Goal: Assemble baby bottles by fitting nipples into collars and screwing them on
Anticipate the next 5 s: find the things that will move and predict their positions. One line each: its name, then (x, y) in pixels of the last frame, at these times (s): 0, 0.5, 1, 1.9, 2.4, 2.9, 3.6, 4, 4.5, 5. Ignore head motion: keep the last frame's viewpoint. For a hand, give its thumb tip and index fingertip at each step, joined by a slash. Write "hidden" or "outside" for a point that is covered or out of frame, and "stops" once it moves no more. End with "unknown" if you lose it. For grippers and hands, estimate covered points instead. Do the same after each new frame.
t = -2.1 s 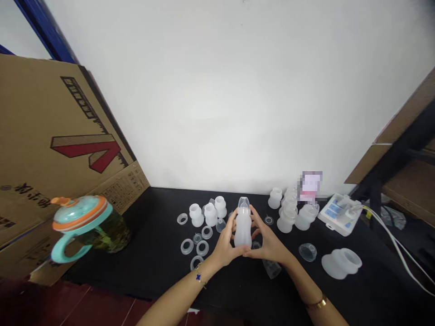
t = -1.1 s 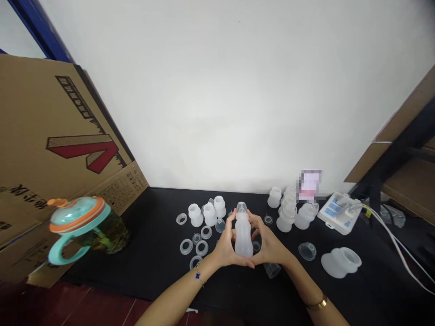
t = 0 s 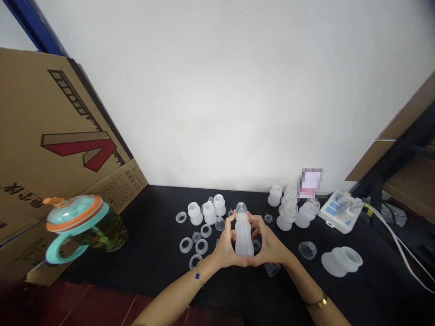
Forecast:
assembled baby bottle with clear cap: (243, 231) (243, 229) (241, 225) (243, 220) (245, 223) (245, 223) (270, 226) (375, 214) (338, 216) (330, 223)
left hand: (254, 262)/(234, 209) (253, 257)/(234, 208) (252, 247)/(236, 208) (250, 249)/(234, 202) (252, 255)/(234, 203) (253, 254)/(236, 202) (249, 241)/(252, 223) (252, 248)/(258, 232) (252, 249)/(259, 234) (253, 249)/(260, 236)
right hand: (245, 263)/(245, 212) (245, 258)/(246, 211) (241, 255)/(248, 207) (247, 251)/(249, 204) (249, 252)/(248, 205) (250, 252)/(249, 204) (271, 227)/(279, 208) (344, 217)/(378, 221) (338, 212)/(351, 205) (330, 218)/(340, 208)

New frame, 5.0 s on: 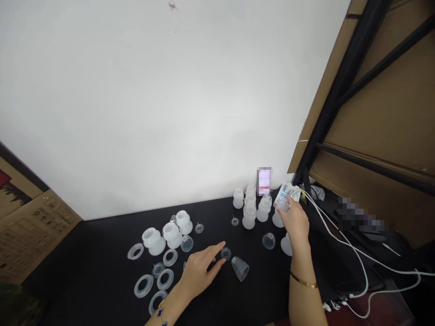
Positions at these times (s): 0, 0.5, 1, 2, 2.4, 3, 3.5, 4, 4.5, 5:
frosted open bottle body: (287, 244) (287, 244) (287, 244) (269, 242) (215, 217) stops
clear bottle cap: (240, 268) (240, 268) (240, 268) (240, 269) (240, 269) (241, 266) (237, 274) (210, 239) stops
clear bottle cap: (268, 241) (268, 241) (268, 241) (268, 241) (268, 241) (260, 244) (253, 247) (228, 236) (222, 231) (222, 231)
left hand: (221, 259)/(226, 243) (223, 260)/(228, 248) (227, 265)/(230, 258) (239, 283)/(239, 262) (238, 279)/(236, 267) (240, 282)/(242, 259) (242, 285)/(248, 271) (208, 241)/(212, 229) (209, 244)/(219, 235) (209, 251)/(223, 236)
right hand: (280, 207)/(286, 197) (282, 207)/(290, 194) (299, 218)/(316, 208) (265, 250)/(270, 242) (216, 221)/(218, 213) (248, 228)/(249, 216) (255, 249)/(252, 238) (230, 237)/(225, 227) (226, 234)/(221, 219) (231, 232)/(229, 230)

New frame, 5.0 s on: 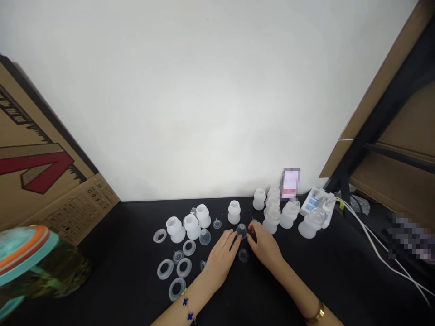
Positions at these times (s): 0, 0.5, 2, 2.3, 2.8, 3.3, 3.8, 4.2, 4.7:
clear silicone nipple: (254, 222) (255, 223) (236, 245) (228, 250) (226, 248) (229, 248) (236, 243) (237, 244) (240, 242)
left hand: (226, 250)/(241, 236) (237, 254)/(245, 247) (213, 226)/(236, 230) (209, 228)/(237, 231) (221, 243)/(238, 235) (224, 245)/(240, 237) (231, 239)/(241, 240) (231, 238)/(245, 245) (234, 241)/(244, 247)
right hand: (250, 234)/(248, 231) (257, 233)/(251, 220) (243, 249)/(238, 247) (232, 254)/(229, 243) (232, 251)/(229, 247) (233, 249)/(230, 248) (241, 240)/(234, 241) stops

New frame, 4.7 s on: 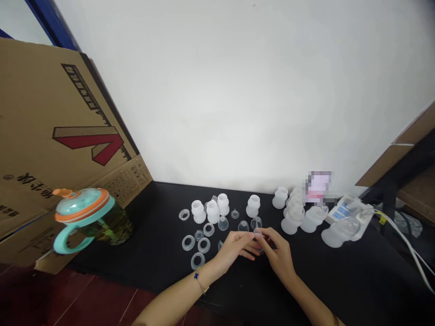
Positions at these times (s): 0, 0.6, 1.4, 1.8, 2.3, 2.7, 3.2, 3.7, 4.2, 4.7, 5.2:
clear silicone nipple: (258, 235) (263, 234) (269, 226) (268, 227) (267, 225) (264, 226) (268, 225) (265, 226) (265, 224) (256, 224) (247, 224)
translucent collar ring: (209, 229) (210, 229) (247, 215) (245, 222) stops
left hand: (253, 232)/(261, 240) (211, 232)/(210, 233) (249, 220)/(244, 204) (247, 228)/(245, 213) stops
right hand: (257, 235)/(254, 234) (260, 231)/(256, 227) (266, 223)/(264, 218) (265, 226)/(265, 216) (267, 228)/(265, 214) (265, 229)/(264, 215) (270, 217)/(265, 228) (263, 228)/(264, 219) (267, 220)/(262, 222) (271, 219)/(260, 214) (270, 218)/(254, 216)

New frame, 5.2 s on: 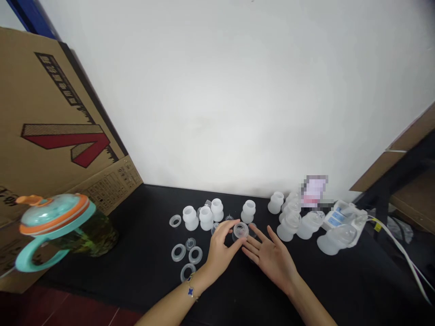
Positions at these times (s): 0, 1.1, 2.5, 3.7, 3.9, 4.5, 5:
clear silicone nipple: (242, 232) (244, 234) (243, 236) (250, 240) (251, 239) (247, 243) (251, 243)
translucent collar ring: (241, 231) (244, 234) (243, 236) (250, 239) (251, 238) (247, 242) (251, 242)
left hand: (242, 236)/(241, 222) (245, 241)/(245, 225) (245, 244)/(243, 229) (240, 238)/(245, 229) (245, 242)/(246, 233) (244, 240)/(247, 235) (247, 245)/(250, 238)
right hand: (266, 225)/(249, 223) (265, 227)/(248, 224) (251, 248)/(250, 228) (252, 241)/(251, 240) (253, 241)/(251, 241) (252, 242)/(247, 236) (254, 241)/(249, 237)

